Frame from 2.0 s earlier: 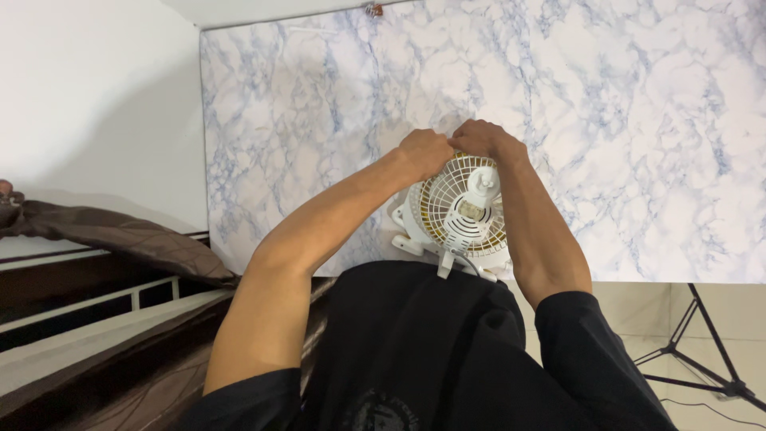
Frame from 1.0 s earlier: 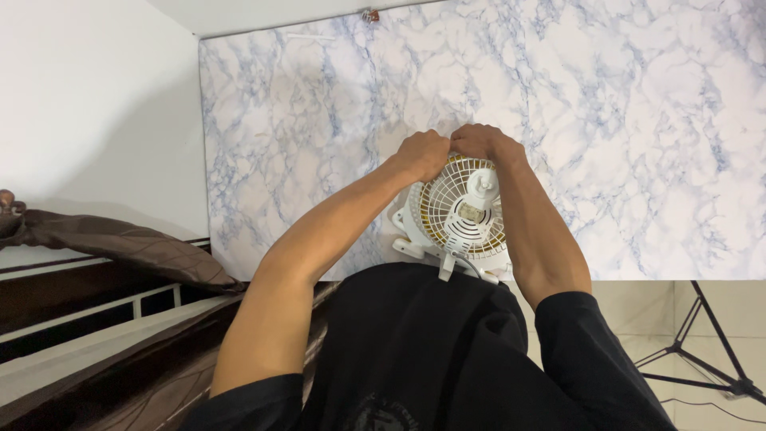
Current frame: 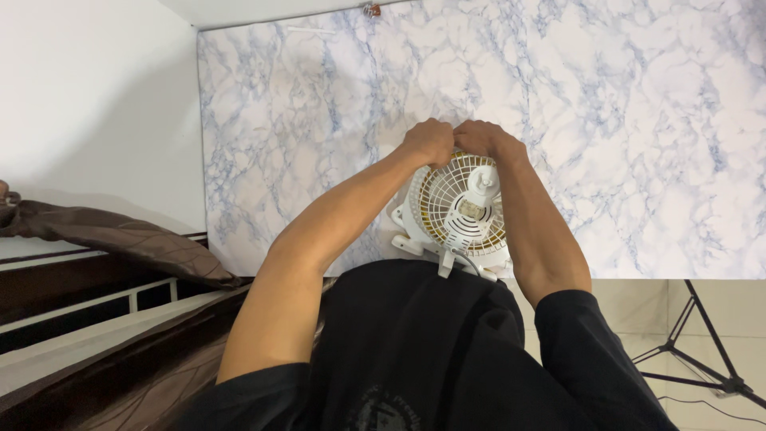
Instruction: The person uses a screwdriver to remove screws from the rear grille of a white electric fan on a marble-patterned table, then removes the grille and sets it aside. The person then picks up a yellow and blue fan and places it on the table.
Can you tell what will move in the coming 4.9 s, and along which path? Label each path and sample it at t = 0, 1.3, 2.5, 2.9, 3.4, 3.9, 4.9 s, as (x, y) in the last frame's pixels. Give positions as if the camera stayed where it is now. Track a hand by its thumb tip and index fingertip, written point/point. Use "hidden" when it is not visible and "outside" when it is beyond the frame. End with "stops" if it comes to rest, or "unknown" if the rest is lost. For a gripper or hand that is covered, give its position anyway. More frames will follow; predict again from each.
left hand: (434, 160)/(438, 150) (445, 147)/(447, 147) (436, 158)/(436, 159) (436, 155)/(432, 151) (442, 149)/(447, 144) stops

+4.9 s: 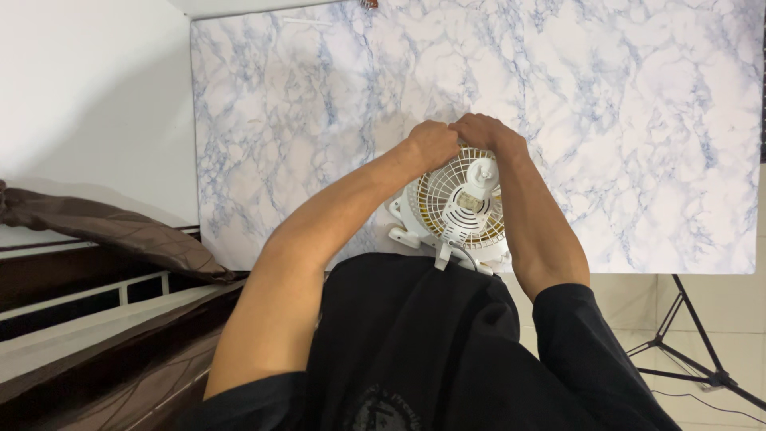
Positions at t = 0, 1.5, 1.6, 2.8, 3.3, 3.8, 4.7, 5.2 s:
small dark-handled screwdriver: hidden hidden hidden (398, 122) (394, 130) (398, 101) (446, 97) (478, 94)
left hand: (442, 153)/(438, 156) (440, 155)/(442, 150) (438, 161)/(446, 151) (406, 127)/(394, 127) (410, 130)/(399, 141) (399, 110)/(407, 96) (455, 112)/(458, 110) (477, 104)/(484, 85)
right hand: (454, 129)/(458, 137) (460, 136)/(455, 140) (460, 136)/(458, 143) (495, 103)/(490, 109) (520, 166)/(508, 168) (527, 160)/(513, 163) (491, 110)/(476, 117) (467, 112)/(469, 96)

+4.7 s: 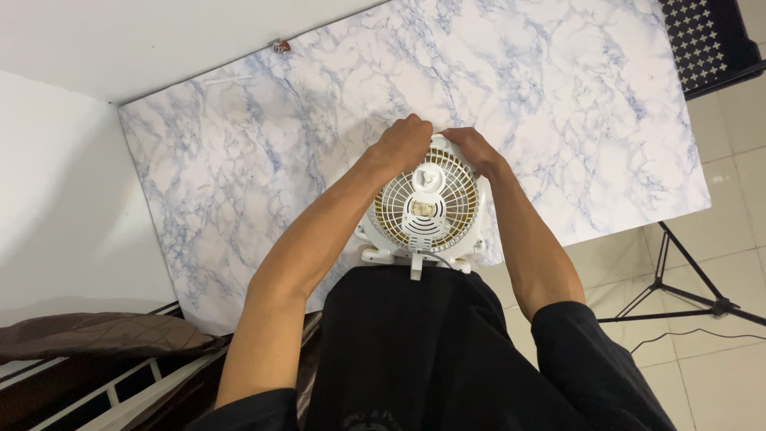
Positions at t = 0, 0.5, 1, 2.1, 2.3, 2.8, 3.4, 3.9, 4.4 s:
small dark-handled screwdriver: (404, 138) (435, 131) (435, 133) (431, 138) (425, 142) (430, 141) (429, 148) (429, 145) (435, 145)
left hand: (417, 149)/(419, 145) (437, 140)/(438, 122) (433, 137)/(441, 122) (429, 138)/(433, 130) stops
right hand: (452, 134)/(440, 141) (429, 146)/(426, 129) (428, 141)/(426, 127) (426, 146)/(429, 125) (426, 143)/(427, 130) stops

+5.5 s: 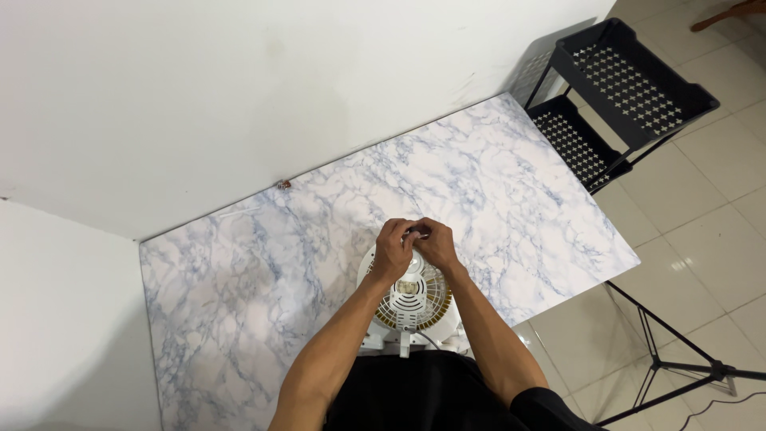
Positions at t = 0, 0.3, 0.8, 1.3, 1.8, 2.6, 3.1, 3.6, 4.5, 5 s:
left hand: (414, 233)/(413, 222) (416, 233)/(412, 219) (415, 232)/(412, 222) (417, 232)/(415, 220) (412, 239)/(414, 234) (409, 236)/(410, 235) (411, 236)/(412, 234) (406, 241)/(408, 235) stops
right hand: (410, 235)/(412, 227) (411, 233)/(412, 223) (412, 235)/(414, 225) (415, 236)/(415, 219) (434, 235)/(437, 234) (427, 242)/(431, 240) stops

